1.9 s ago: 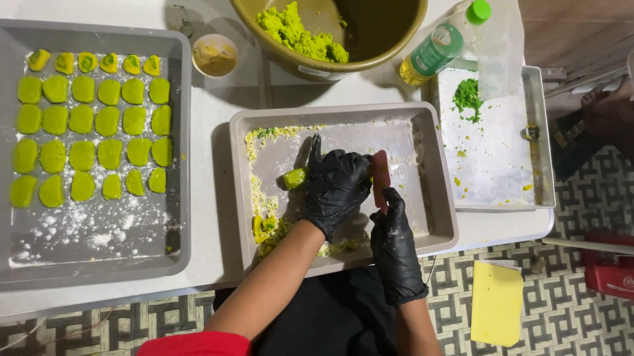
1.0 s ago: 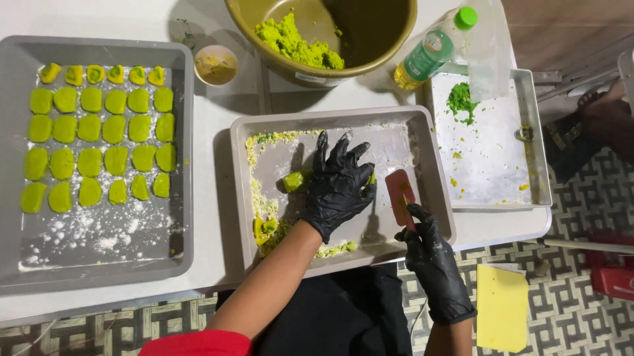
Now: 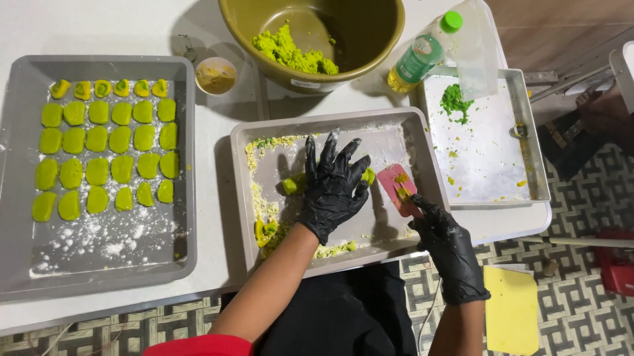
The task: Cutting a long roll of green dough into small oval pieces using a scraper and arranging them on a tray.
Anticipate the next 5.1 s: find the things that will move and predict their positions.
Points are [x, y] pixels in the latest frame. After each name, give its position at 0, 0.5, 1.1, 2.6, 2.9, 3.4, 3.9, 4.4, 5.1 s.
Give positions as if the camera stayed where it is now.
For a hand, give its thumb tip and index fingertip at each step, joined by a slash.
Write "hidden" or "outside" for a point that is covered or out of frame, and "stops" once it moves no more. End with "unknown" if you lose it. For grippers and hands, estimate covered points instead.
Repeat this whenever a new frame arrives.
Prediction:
pink spatula scraper: [399, 189] [382, 177] [385, 189] [387, 185] [404, 185] [397, 193] [405, 183] [375, 153] [375, 152]
small oval green dough piece: hidden hidden hidden hidden [379, 177] [379, 177] [385, 163] [346, 154] [348, 156]
left hand: [363, 186]/[367, 160] [361, 186]/[362, 160] [361, 188]/[363, 159] [368, 187]/[365, 157] [363, 189]/[365, 160] [372, 187]/[379, 175] [352, 156]/[363, 132] [294, 133]/[350, 123] [292, 132]/[351, 122]
right hand: [409, 221]/[414, 201] [389, 205]/[392, 184] [398, 219]/[396, 201] [397, 216]/[399, 197] [413, 218]/[416, 197] [414, 223]/[413, 200] [428, 224]/[423, 197] [399, 190]/[404, 166] [401, 194]/[401, 167]

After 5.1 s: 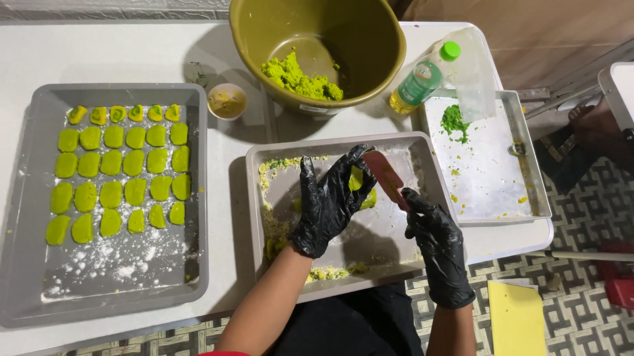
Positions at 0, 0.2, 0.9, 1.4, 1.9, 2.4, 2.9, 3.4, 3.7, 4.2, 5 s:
pink spatula scraper: [384, 176] [371, 182] [396, 173] [379, 188] [371, 181] [354, 176] [365, 182] stops
small oval green dough piece: [356, 178] [358, 184] [369, 193] [361, 190] [334, 181] [344, 177] [338, 173] [339, 174] [338, 172] stops
left hand: [303, 158]/[359, 147] [310, 158]/[365, 148] [325, 161]/[377, 159] [314, 159]/[368, 154] [286, 162]/[333, 136] [301, 161]/[341, 146] [296, 157]/[342, 139] [297, 158]/[343, 139] [297, 158]/[343, 137] [295, 157]/[341, 137] [288, 156]/[336, 136]
right hand: [410, 217]/[409, 191] [408, 224]/[402, 200] [446, 213]/[433, 192] [428, 212]/[417, 198] [393, 233]/[394, 201] [375, 226]/[377, 196] [391, 227]/[390, 204] [395, 229]/[394, 206] stops

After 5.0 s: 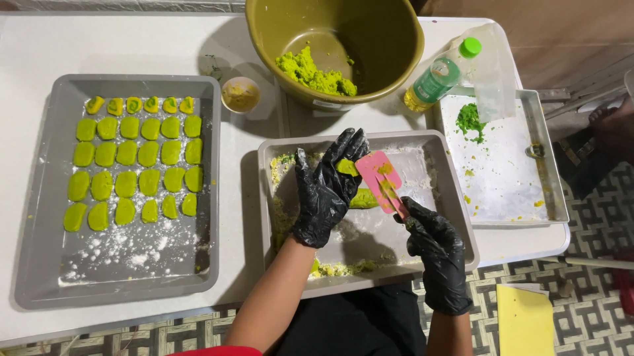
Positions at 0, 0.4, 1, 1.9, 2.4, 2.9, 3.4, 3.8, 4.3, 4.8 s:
pink spatula scraper: [380, 178] [377, 183] [375, 191] [367, 180] [375, 181] [370, 180] [399, 185] [403, 185] [422, 179] [427, 182]
small oval green dough piece: [347, 167] [345, 166] [348, 167] [339, 165] [340, 164] [352, 162] [380, 169] [315, 178] [198, 206] [198, 206]
left hand: [301, 152]/[350, 133] [300, 151]/[349, 131] [300, 152]/[354, 133] [294, 154]/[339, 130] [295, 151]/[340, 129] [319, 152]/[351, 133] [382, 176]/[383, 146] [318, 183]/[308, 159] [195, 213]/[171, 186] [200, 212]/[173, 186]
right hand: [409, 232]/[408, 205] [409, 232]/[406, 207] [408, 237]/[410, 210] [386, 233]/[391, 206] [393, 232]/[398, 207] [391, 229]/[388, 208] [421, 240]/[421, 214] [425, 241]/[428, 213] [439, 239]/[444, 209] [443, 237]/[449, 212]

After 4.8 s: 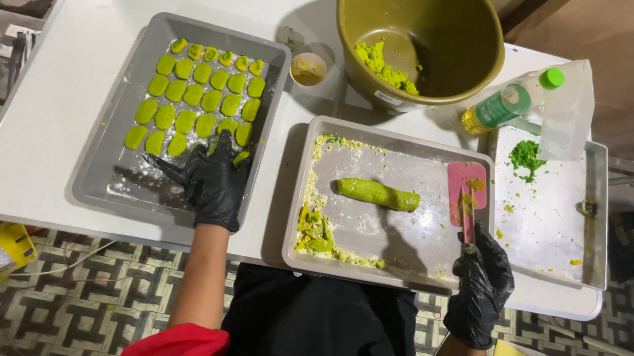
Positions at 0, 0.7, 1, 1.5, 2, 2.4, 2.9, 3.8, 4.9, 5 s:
pink spatula scraper: [468, 194] [472, 195] [472, 195] [473, 196] [467, 204] [453, 217] [427, 210] [426, 206] [423, 206] [421, 199]
left hand: [243, 163]/[227, 131] [230, 156]/[226, 127] [221, 161]/[225, 125] [219, 165]/[232, 134] [365, 174]/[373, 140] [406, 208]/[418, 190] [408, 205]/[414, 189] [411, 201]/[409, 197] stops
right hand: [468, 251]/[481, 229] [472, 254]/[484, 228] [473, 250]/[485, 229] [472, 256]/[486, 229] [483, 266]/[500, 237] [451, 275]/[461, 246] [428, 266]/[436, 234] [420, 267]/[434, 234] [420, 262]/[430, 228] [417, 255]/[428, 221]

